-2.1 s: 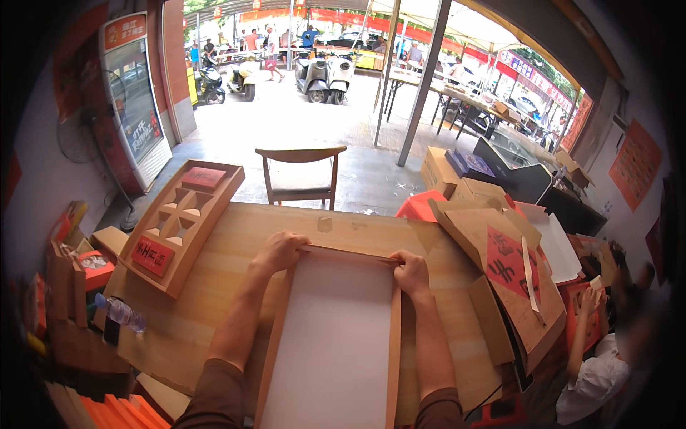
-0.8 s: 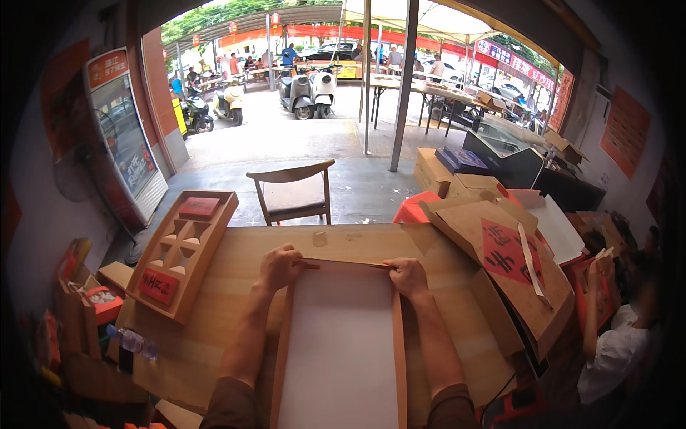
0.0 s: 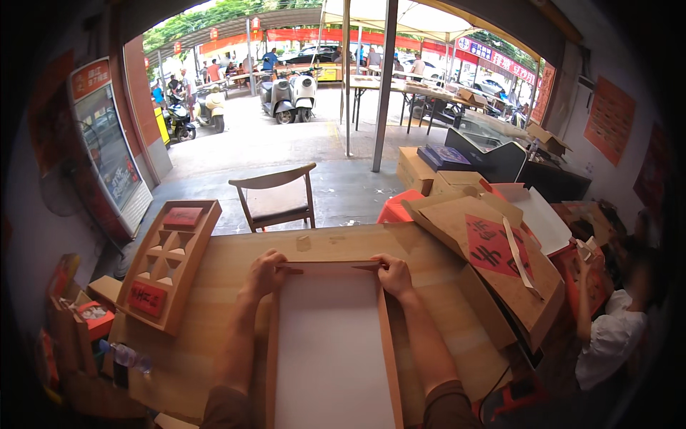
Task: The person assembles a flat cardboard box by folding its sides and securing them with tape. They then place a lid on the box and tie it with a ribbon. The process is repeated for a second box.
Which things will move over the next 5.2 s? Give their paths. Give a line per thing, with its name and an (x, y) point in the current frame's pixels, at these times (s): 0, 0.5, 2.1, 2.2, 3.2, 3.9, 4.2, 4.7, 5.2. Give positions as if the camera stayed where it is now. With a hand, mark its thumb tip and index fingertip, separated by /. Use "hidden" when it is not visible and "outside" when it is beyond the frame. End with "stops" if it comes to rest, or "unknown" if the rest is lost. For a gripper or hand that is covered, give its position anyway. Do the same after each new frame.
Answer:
folded cardboard lid with red diamond label: (331, 345) (331, 352) (333, 355) (332, 355) (337, 325) (338, 244) (341, 215) (280, 242) (299, 341)
cardboard box base with dividers and red inserts: (167, 261) (167, 261) (167, 261) (167, 261) (165, 260) (214, 323) (313, 350) (309, 339) (309, 339)
left hand: (285, 267)/(285, 263) (284, 269)/(284, 270) (282, 269)/(287, 272) (286, 271)/(288, 274) (194, 276)/(178, 258) (277, 364)/(273, 349) (271, 354)/(271, 333) (204, 325)/(204, 322) (186, 332)/(177, 327)
right hand: (381, 266)/(374, 259) (376, 268)/(374, 263) (382, 272)/(383, 270) (382, 273)/(384, 271) (406, 247)/(395, 247) (481, 209)/(471, 204) (481, 214)/(476, 202) (413, 237)/(410, 230) (377, 248)/(368, 244)

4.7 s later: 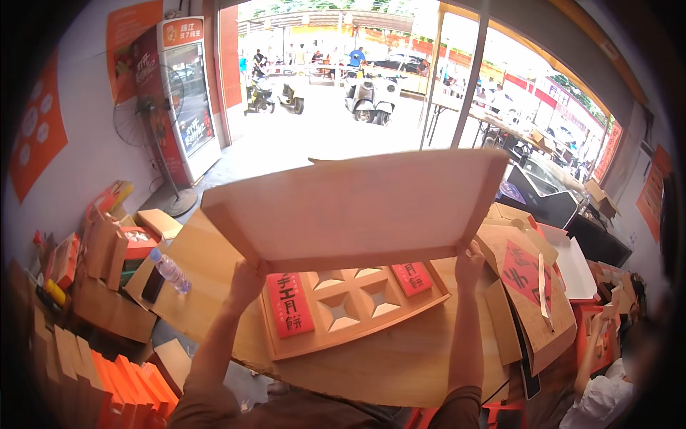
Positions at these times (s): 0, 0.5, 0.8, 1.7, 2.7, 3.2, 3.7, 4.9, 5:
folded cardboard lid with red diamond label: (356, 211) (344, 298) (331, 317) (334, 300) (343, 277) (336, 297) (346, 305) (348, 344) (348, 342)
left hand: (264, 261)/(265, 259) (244, 264)/(238, 256) (233, 272)/(226, 264) (239, 265)/(243, 256) (251, 234)/(259, 238) (250, 246)/(256, 252) (260, 255)/(263, 261) (262, 289)/(264, 285) (260, 300)/(260, 285)
right hand: (461, 241)/(460, 235) (432, 239)/(425, 235) (426, 253)/(421, 238) (405, 228)/(399, 230) (415, 210)/(407, 215) (418, 229)/(410, 234) (426, 247)/(420, 248) (438, 298)/(434, 292) (439, 309)/(439, 292)

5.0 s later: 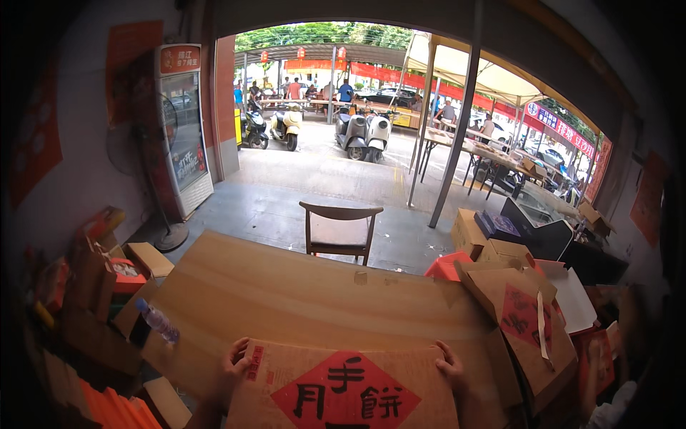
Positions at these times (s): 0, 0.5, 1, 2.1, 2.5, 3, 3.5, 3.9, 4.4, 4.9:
folded cardboard lid with red diamond label: (343, 397) (353, 383) (364, 347) (363, 342) (366, 342) (364, 343) (358, 340) (358, 344) (363, 347) (364, 348)
left hand: (250, 359)/(250, 342) (243, 407)/(240, 378) (257, 360)/(256, 341) (273, 376)/(259, 353) (269, 361)/(264, 344) (285, 335)/(283, 304) (312, 298)/(306, 276) (318, 303)/(312, 282) (295, 335)/(287, 301) (300, 347)/(293, 312)
right hand: (436, 362)/(436, 344) (446, 411)/(453, 385) (457, 392)/(457, 382) (431, 403)/(447, 394) (459, 384)/(459, 376) (450, 364)/(469, 341) (425, 316)/(444, 300) (393, 345)/(403, 316) (423, 373)/(443, 342) (418, 376)/(438, 344)

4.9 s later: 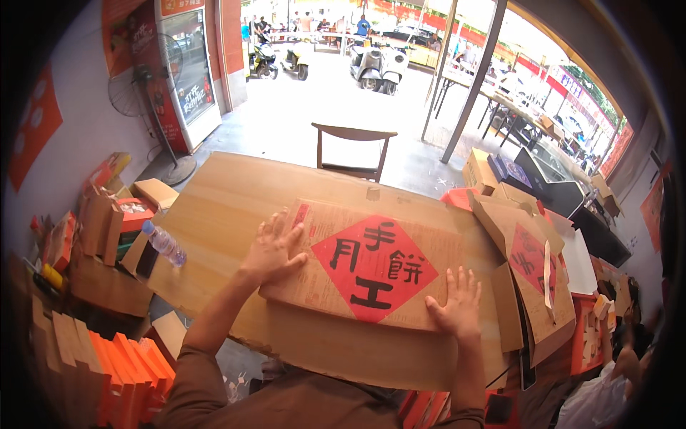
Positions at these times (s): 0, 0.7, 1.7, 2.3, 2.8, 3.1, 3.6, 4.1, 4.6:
folded cardboard lid with red diamond label: (373, 267) (358, 252) (334, 239) (323, 233) (322, 228) (296, 226) (239, 171) (227, 165) (225, 170)
left hand: (308, 262)/(303, 225) (288, 259)/(292, 241) (282, 270)/(266, 243) (294, 288)/(308, 280) (327, 325)/(312, 291) (328, 303)/(334, 277) (252, 231)/(239, 202) (227, 210)/(225, 188) (262, 231)/(264, 209)
right hand: (426, 302)/(448, 271) (460, 288)/(470, 273) (424, 258)/(413, 246) (413, 268)/(400, 253) (401, 265)/(390, 252) (371, 279)/(366, 263) (365, 289)/(360, 278) (363, 291)/(357, 279) (524, 290)/(542, 275)

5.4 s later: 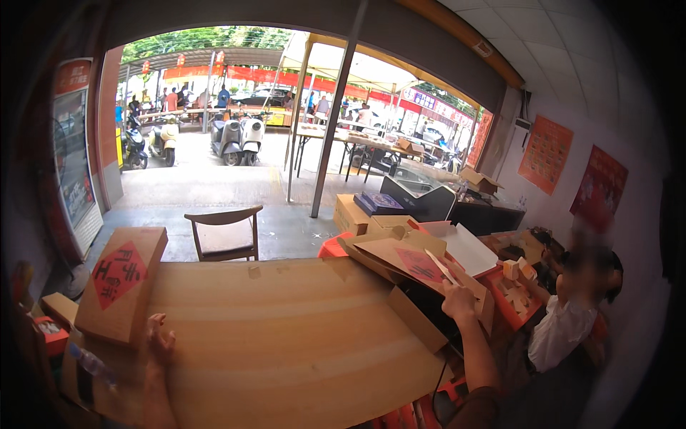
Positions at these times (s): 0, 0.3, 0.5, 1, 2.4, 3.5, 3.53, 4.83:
flat cardboard lid blank with red diamond label: (423, 266) (422, 257) (428, 239) (303, 242) (254, 330) (252, 332) (252, 332) (257, 314)
left hand: (169, 335)/(163, 317) (171, 336)/(165, 318) (171, 336)/(165, 319) (171, 331)/(163, 316) (173, 337)/(167, 314) (168, 329)/(182, 327) (167, 329)/(181, 326) (159, 324)/(172, 316)
right hand: (448, 299)/(447, 287) (463, 285)/(461, 279) (469, 275)/(469, 266) (360, 296)/(348, 276) (339, 339)/(352, 313) (338, 358)/(344, 317) (338, 361)/(343, 318) (344, 340)/(350, 312)

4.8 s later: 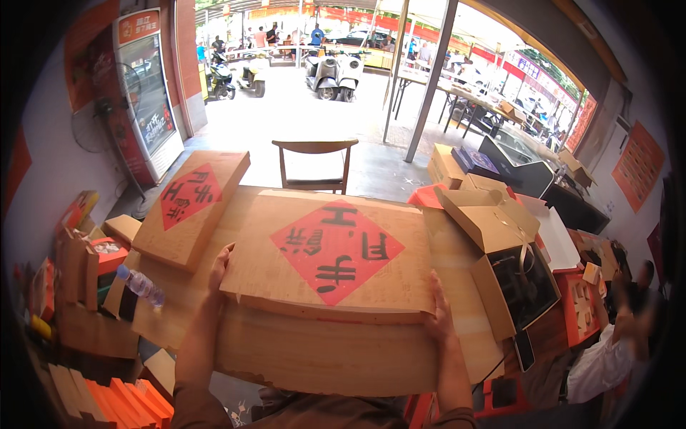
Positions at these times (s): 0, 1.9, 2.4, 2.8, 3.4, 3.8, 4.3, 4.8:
flat cardboard lid blank with red diamond label: (334, 252) (348, 243) (347, 244) (349, 240) (350, 239) (353, 243) (346, 242) (342, 241)
left hand: (225, 248)/(241, 241) (254, 265)/(245, 248) (251, 265)/(245, 248) (259, 270)/(245, 249) (253, 265)/(247, 247) (255, 270)/(253, 247) (249, 269)/(247, 245) (242, 267)/(243, 247)
right hand: (419, 301)/(434, 273) (431, 291)/(440, 271) (422, 295)/(439, 274) (420, 296)/(440, 273) (425, 294)/(443, 273) (435, 291)/(447, 273) (432, 286)/(441, 271) (426, 290)/(438, 272)

